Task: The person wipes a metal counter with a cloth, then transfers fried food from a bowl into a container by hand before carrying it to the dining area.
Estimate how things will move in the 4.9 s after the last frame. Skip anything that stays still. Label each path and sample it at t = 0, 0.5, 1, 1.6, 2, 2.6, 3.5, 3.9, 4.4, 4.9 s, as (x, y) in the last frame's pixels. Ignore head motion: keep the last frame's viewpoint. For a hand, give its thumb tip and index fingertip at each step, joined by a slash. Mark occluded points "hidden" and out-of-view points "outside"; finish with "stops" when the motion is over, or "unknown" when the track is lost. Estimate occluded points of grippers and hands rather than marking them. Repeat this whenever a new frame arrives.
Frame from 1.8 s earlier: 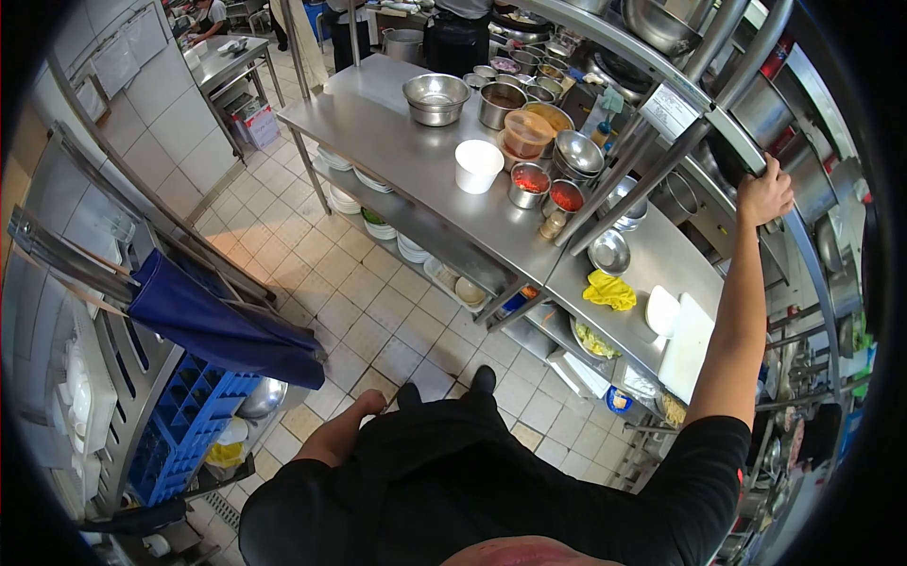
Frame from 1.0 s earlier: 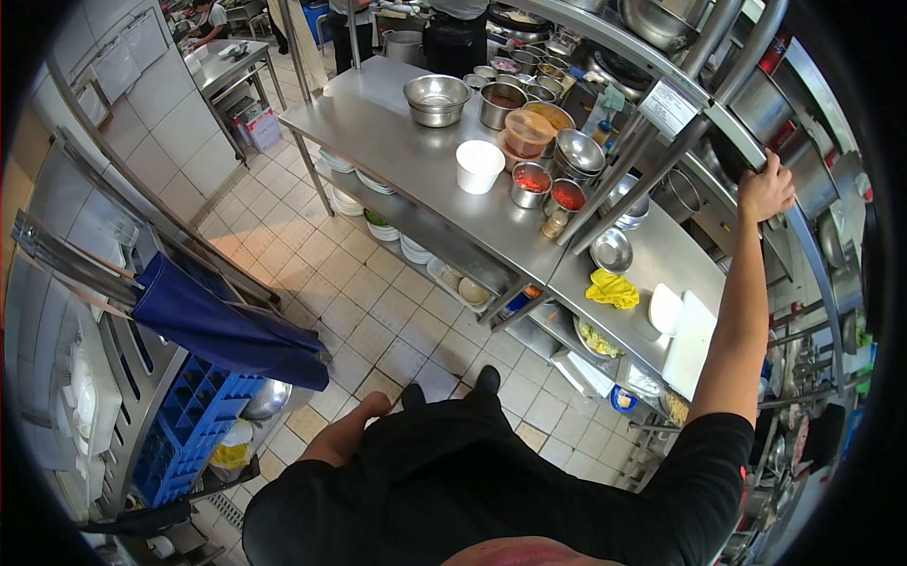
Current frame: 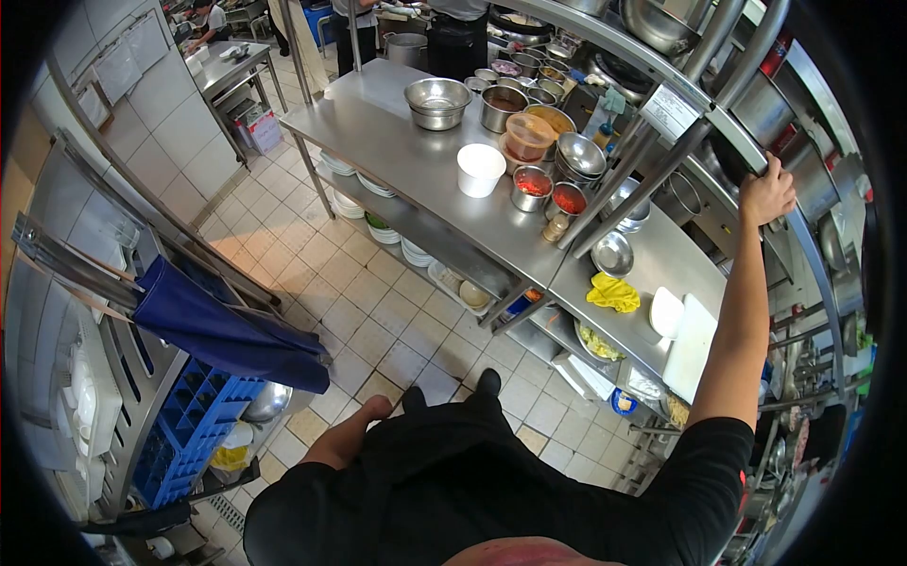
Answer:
left hand: (385, 417)/(388, 413) (387, 415)/(386, 413) (388, 413)/(388, 410) (385, 410)/(386, 407) (387, 411)/(387, 408) (399, 402)/(395, 402) (396, 407)/(393, 407) (384, 412)/(384, 409) (390, 409)/(389, 406) (392, 410)/(390, 406)

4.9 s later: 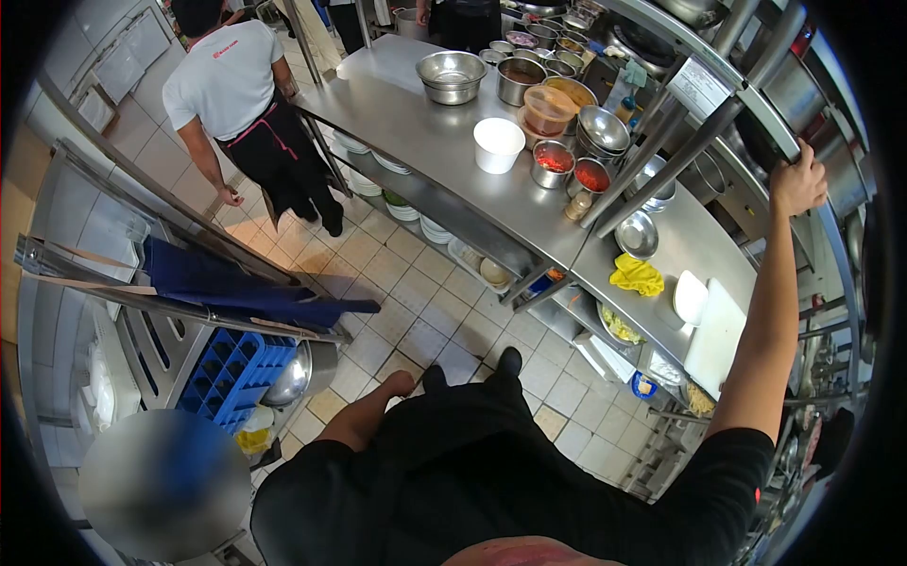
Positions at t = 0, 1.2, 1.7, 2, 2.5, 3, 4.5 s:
left hand: (410, 393)/(409, 389) (465, 359)/(462, 360) (470, 339)/(466, 340) (466, 344)/(461, 344) (487, 364)/(480, 363) (494, 357)/(490, 359) (439, 346)/(435, 344)

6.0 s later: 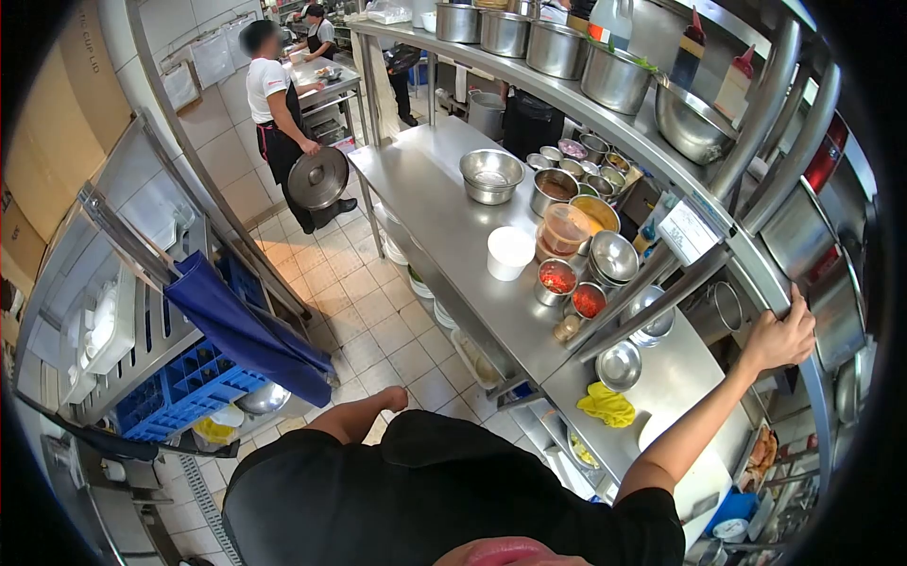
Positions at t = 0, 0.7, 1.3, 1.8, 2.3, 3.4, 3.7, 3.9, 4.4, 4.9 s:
shallow steel bowl: hidden hidden hidden (296, 108) (335, 261) (613, 255) stops
left hand: (396, 408)/(397, 406) (396, 350)/(406, 359) (302, 242)/(330, 222) (301, 241)/(328, 225) (320, 274)/(336, 259) (567, 273)/(590, 289) (425, 416)/(420, 415) (385, 420)/(379, 422) (465, 398)/(461, 400) (400, 416)/(398, 419)

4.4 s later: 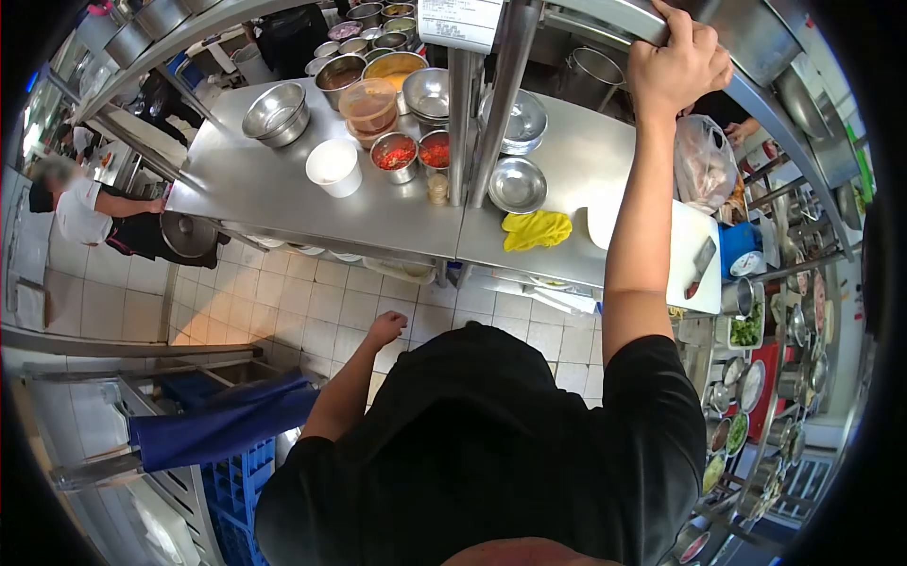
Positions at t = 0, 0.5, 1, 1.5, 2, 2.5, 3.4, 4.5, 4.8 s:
yellow cloth: (537, 229) (537, 229) (537, 229) (537, 229) (537, 229) (531, 228) (470, 266) (296, 206) (276, 181)
left hand: (404, 320)/(405, 323) (374, 374)/(376, 377) (396, 359)/(395, 360) (381, 372)/(379, 377) (386, 374)/(386, 369) (383, 374)/(382, 371) (396, 358)/(393, 361) (296, 391)/(300, 392) (302, 398)/(304, 398)
right hand: (671, 39)/(667, 10) (659, 38)/(654, 3) (660, 38)/(656, 2) (661, 39)/(656, 1) (659, 42)/(654, 1) (531, 214)/(553, 192) (477, 272)/(478, 255) (248, 223)/(259, 201) (230, 196)/(234, 176)

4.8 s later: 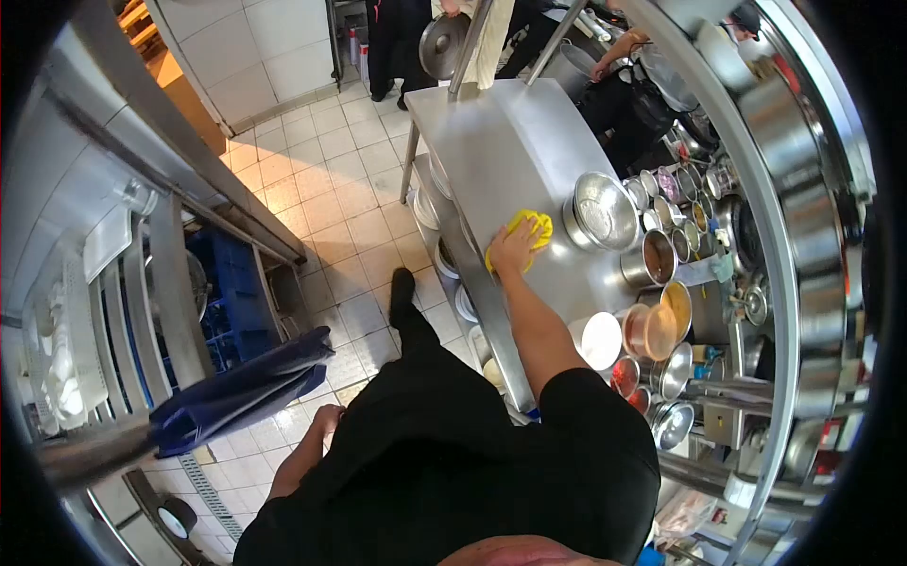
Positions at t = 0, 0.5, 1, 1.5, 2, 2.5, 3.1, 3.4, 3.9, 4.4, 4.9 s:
yellow cloth: (523, 235) (563, 158) (585, 149) (493, 79) (442, 75) (415, 57) outside outside outside outside outside
left hand: (347, 419)/(343, 414) (340, 293)/(342, 300) (343, 252)/(341, 260) (336, 205)/(333, 212) (273, 136)/(271, 144) (276, 116)/(270, 123) (329, 24)/(327, 30) (350, 7)/(350, 11) outside stops
right hand: (508, 228)/(531, 218) (576, 156)/(588, 163) (591, 140)/(594, 142) (479, 73)/(490, 69) (440, 105)/(452, 90) (415, 77)/(421, 67) outside outside outside outside outside

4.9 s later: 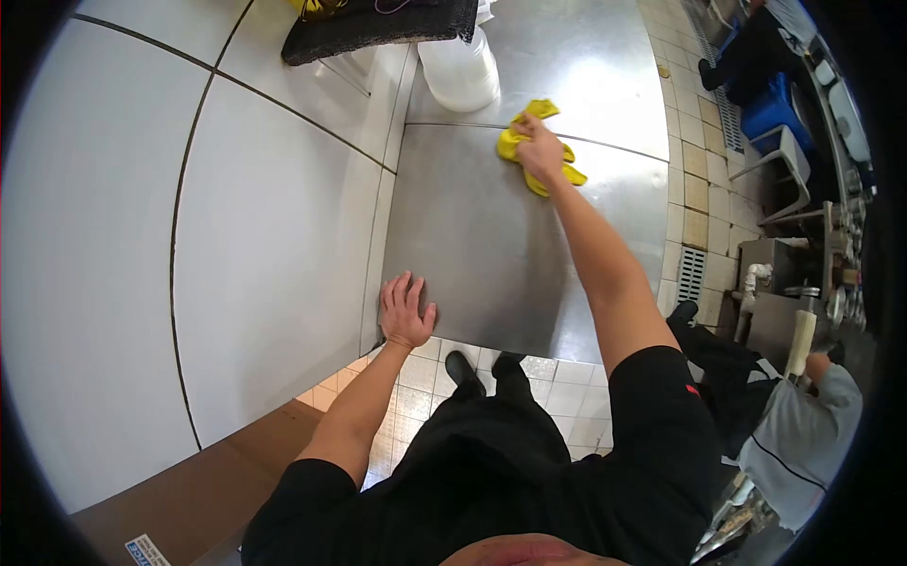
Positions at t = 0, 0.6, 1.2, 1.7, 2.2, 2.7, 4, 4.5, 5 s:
yellow cloth: (536, 146) (476, 270) (642, 294) (594, 162) (564, 180) (542, 120) (442, 321) (452, 521) (340, 529)
left hand: (433, 307)/(421, 281) (403, 303)/(393, 289) (415, 289)/(407, 274) (420, 262)/(411, 248) (422, 233)/(415, 218) (420, 233)/(413, 218) (346, 395)/(342, 393) (355, 366)/(351, 362) (410, 396)/(415, 389)
right hand: (529, 142)/(528, 116) (460, 284)/(449, 278) (689, 281)/(699, 272) (593, 147)/(611, 130) (578, 171)/(581, 149) (549, 115)/(551, 94) (437, 342)/(432, 325) (458, 515)/(452, 515) (347, 529)/(343, 524)

